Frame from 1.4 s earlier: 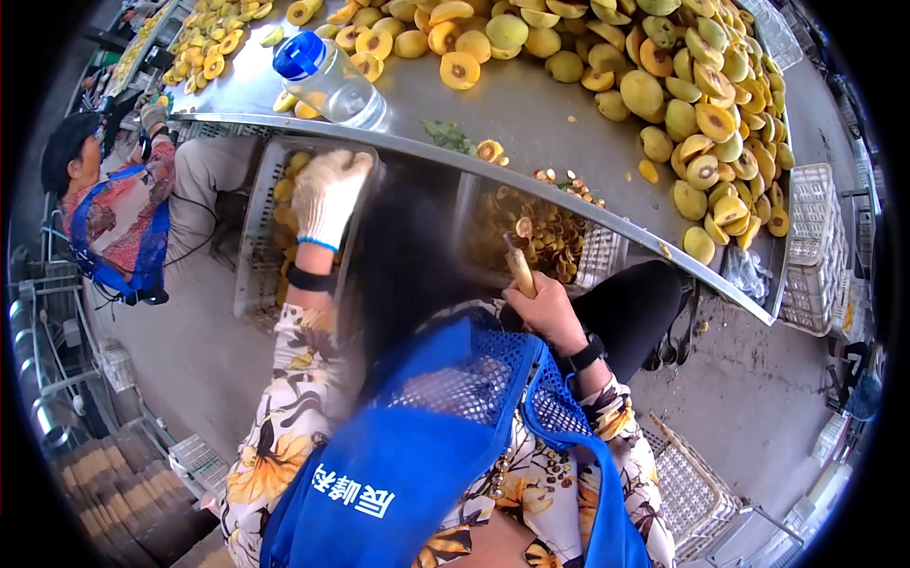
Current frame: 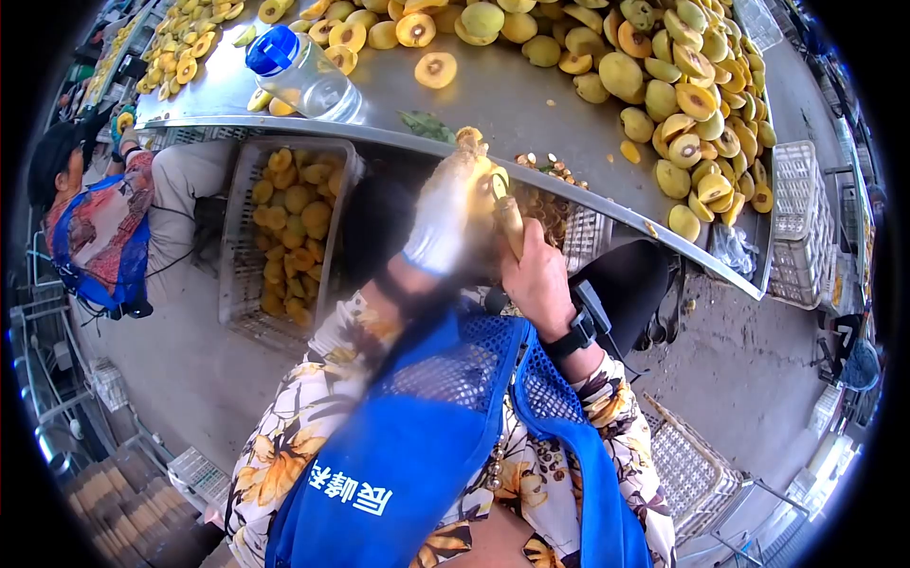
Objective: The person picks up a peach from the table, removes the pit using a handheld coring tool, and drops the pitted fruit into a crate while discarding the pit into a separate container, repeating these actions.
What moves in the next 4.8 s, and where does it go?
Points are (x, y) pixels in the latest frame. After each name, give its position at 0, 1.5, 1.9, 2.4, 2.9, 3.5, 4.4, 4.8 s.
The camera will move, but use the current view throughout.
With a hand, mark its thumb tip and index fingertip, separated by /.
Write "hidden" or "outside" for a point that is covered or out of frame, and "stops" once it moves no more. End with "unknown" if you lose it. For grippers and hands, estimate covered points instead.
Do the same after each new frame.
wooden-handled coring tool: (508, 216) (501, 239) (485, 238) (489, 239) (495, 229) (481, 241) (499, 233) (526, 239)
yellow peach half: (491, 185) (504, 201) (492, 198) (504, 195) (504, 192) (495, 201) hidden hidden
yellow peach half: (435, 70) (435, 70) (435, 70) (435, 70) (435, 70) (435, 70) (435, 70) (451, 109)
left hand: (467, 159)/(475, 149) (490, 166)/(509, 175) (480, 162)/(495, 171) (494, 160)/(501, 170) (486, 162)/(503, 165) (492, 166)/(497, 175) (337, 132)/(323, 137) (469, 82)/(466, 60)
right hand: (505, 243)/(520, 235) (503, 265)/(510, 249) (475, 263)/(479, 252) (471, 268)/(477, 259) (495, 257)/(497, 242) (464, 275)/(461, 266) (484, 259)/(486, 256) (512, 259)/(512, 257)

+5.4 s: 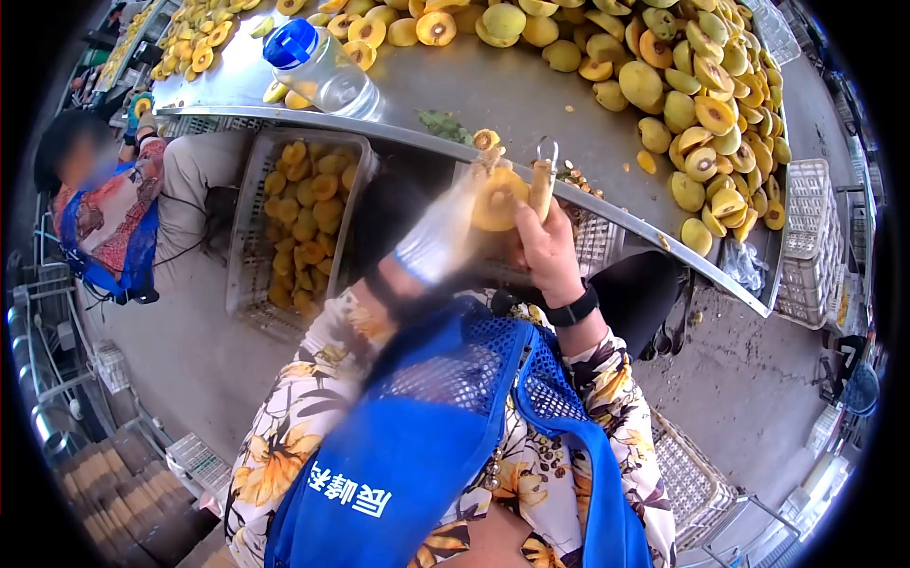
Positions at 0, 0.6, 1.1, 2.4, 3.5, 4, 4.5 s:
wooden-handled coring tool: (542, 185) (512, 228) (498, 244) (509, 243) (604, 170) (547, 209) (546, 223)
yellow peach half: (437, 28) (437, 28) (437, 28) (437, 28) (571, 131) (518, 235) (505, 193)
left hand: (491, 181)/(491, 154) (487, 166)/(496, 164) (491, 174)/(502, 177) (383, 114)/(366, 106) (558, 134)/(566, 112) (526, 196)/(536, 198) (494, 176)/(500, 162)
right hand: (522, 199)/(524, 190) (504, 259)/(520, 249) (493, 266)/(499, 255) (502, 273)/(514, 267) (575, 184)/(585, 177) (534, 225)/(546, 212) (525, 237)/(545, 236)

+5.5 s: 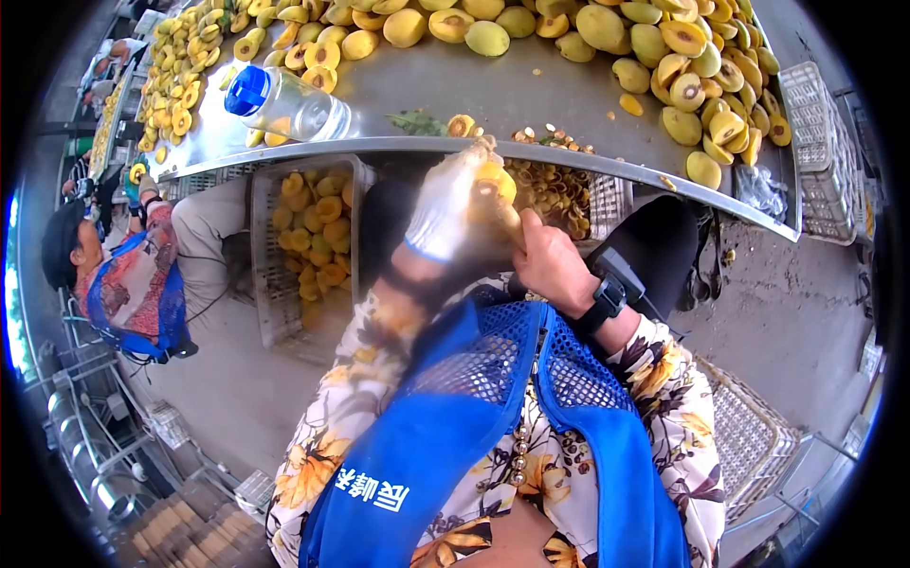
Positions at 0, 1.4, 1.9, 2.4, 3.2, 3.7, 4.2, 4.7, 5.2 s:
wooden-handled coring tool: (506, 216) (495, 224) (510, 224) (558, 197) (525, 209) (518, 220) (521, 220) (514, 231) (509, 230)
greenish-yellow peach half: (486, 38) (486, 38) (486, 38) (497, 75) (506, 176) (506, 181) (513, 175) (513, 185) (516, 191)
left hand: (476, 153)/(494, 157) (484, 149)/(498, 165) (419, 66)/(409, 49) (498, 53)/(506, 59) (496, 145)/(515, 143) (493, 149)/(509, 152) (502, 149)/(516, 153) (503, 152)/(515, 166) (502, 156)/(516, 168)
right hand: (517, 252)/(525, 231) (490, 270)/(483, 258) (503, 253)/(514, 247) (548, 223)/(558, 219) (531, 239)/(544, 230) (513, 248)/(519, 238) (512, 247)/(510, 237) (502, 259)/(498, 259) (501, 271)/(496, 262)

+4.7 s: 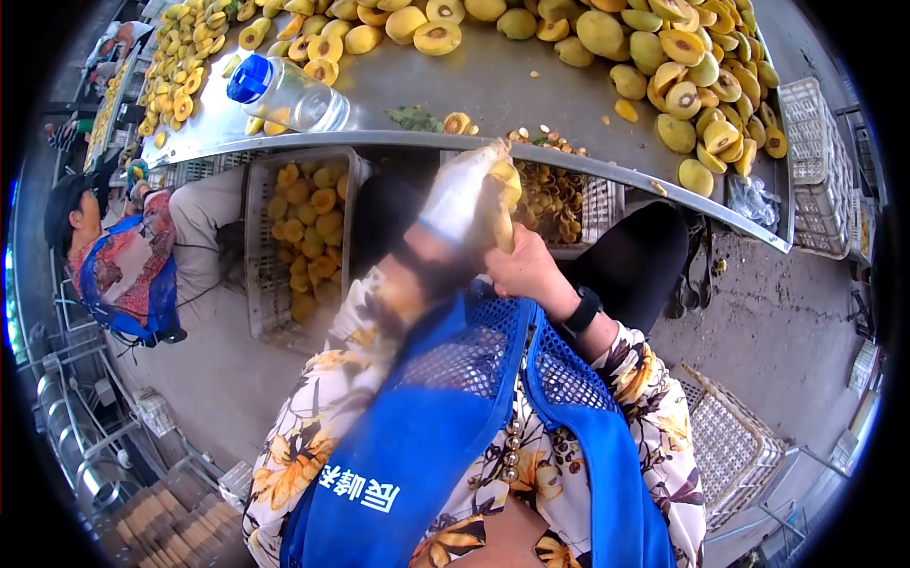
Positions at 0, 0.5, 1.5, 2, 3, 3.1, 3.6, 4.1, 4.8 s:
wooden-handled coring tool: (503, 227) (498, 225) (521, 231) (546, 138) (563, 116) (570, 130) (538, 183) (521, 195) (509, 214)
yellow peach half: (437, 37) (437, 37) (484, 112) (507, 156) (525, 91) (514, 99) (526, 143) (513, 151) (508, 172)
left hand: (497, 149)/(508, 163) (495, 153)/(508, 165) (465, 44)/(451, 19) (507, 177)/(522, 136) (514, 84)/(522, 71) (504, 80)/(519, 76) (515, 140)/(512, 117) (490, 131)/(498, 117) (506, 137)/(509, 146)
right hand: (490, 253)/(487, 254) (489, 265)/(484, 256) (514, 259)/(526, 251) (544, 153)/(524, 165) (543, 145)/(561, 125) (548, 152)/(571, 132) (533, 213)/(550, 208) (513, 217)/(523, 210) (499, 238)/(498, 225)

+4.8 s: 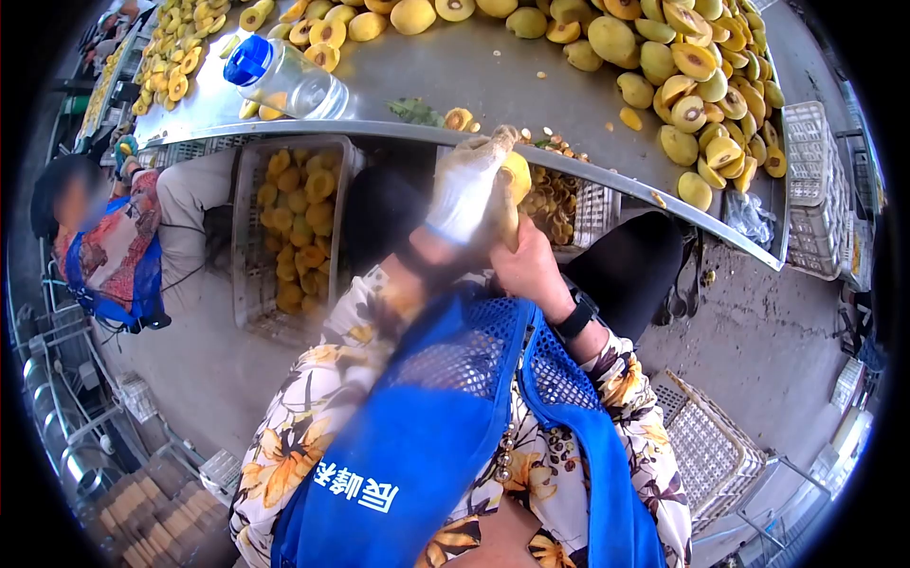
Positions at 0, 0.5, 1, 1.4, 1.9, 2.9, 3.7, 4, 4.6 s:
wooden-handled coring tool: (508, 216) (503, 220) (490, 244) (501, 234) (517, 214) (539, 155) (507, 197) (509, 194) (497, 212)
yellow peach half: (515, 176) (513, 178) (335, 189) hidden hidden hidden hidden hidden hidden
yellow peach half: (412, 16) (412, 16) (412, 16) (413, 39) (414, 70) (499, 157) (499, 155) (509, 157) (498, 169)
left hand: (513, 139)/(514, 147) (514, 143)/(515, 152) (324, 144)/(334, 159) (431, 19)/(418, 3) (408, 50)/(397, 52) (500, 162)/(488, 110) (479, 145)/(482, 127) (485, 146)/(493, 128) (485, 152)/(491, 132)
right hand: (496, 240)/(496, 227) (488, 258)/(488, 244) (490, 268)/(494, 260) (498, 261)/(511, 255) (511, 240)/(519, 233) (507, 166)/(523, 138) (502, 228)/(517, 212) (506, 233)/(519, 215) (487, 238)/(494, 227)

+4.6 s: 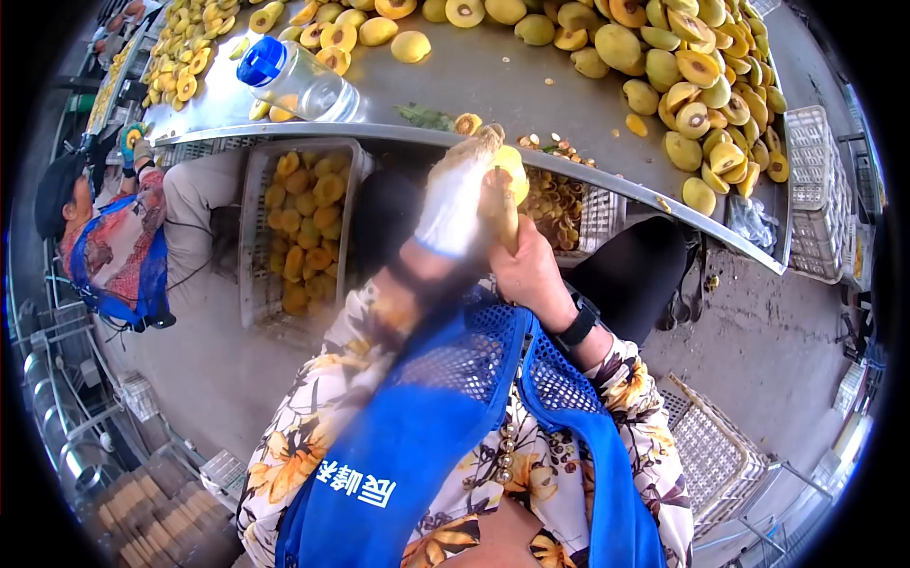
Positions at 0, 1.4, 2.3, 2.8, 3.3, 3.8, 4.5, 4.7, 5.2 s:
wooden-handled coring tool: (506, 216) (504, 242) (540, 165) (526, 189) (513, 189) (513, 199) (509, 217) (509, 224) (498, 247)
yellow peach half: (411, 45) (411, 45) (478, 181) (491, 218) (484, 155) (505, 163) (514, 171) (520, 181) (373, 173)
left hand: (496, 157)/(502, 137) (333, 147)/(315, 147) (466, 101)/(499, 148) (489, 143)/(512, 171) (444, 119)/(480, 121) (480, 126)/(497, 137) (502, 139)/(516, 143) (512, 146)/(526, 144) (365, 140)/(379, 147)
right hand: (497, 241)/(503, 231) (500, 262)/(509, 253) (513, 184)/(527, 158) (513, 200)/(515, 177) (501, 209)/(518, 202) (516, 232)/(528, 223) (492, 246)/(494, 240) (490, 256)/(493, 246) (489, 281)/(487, 268)

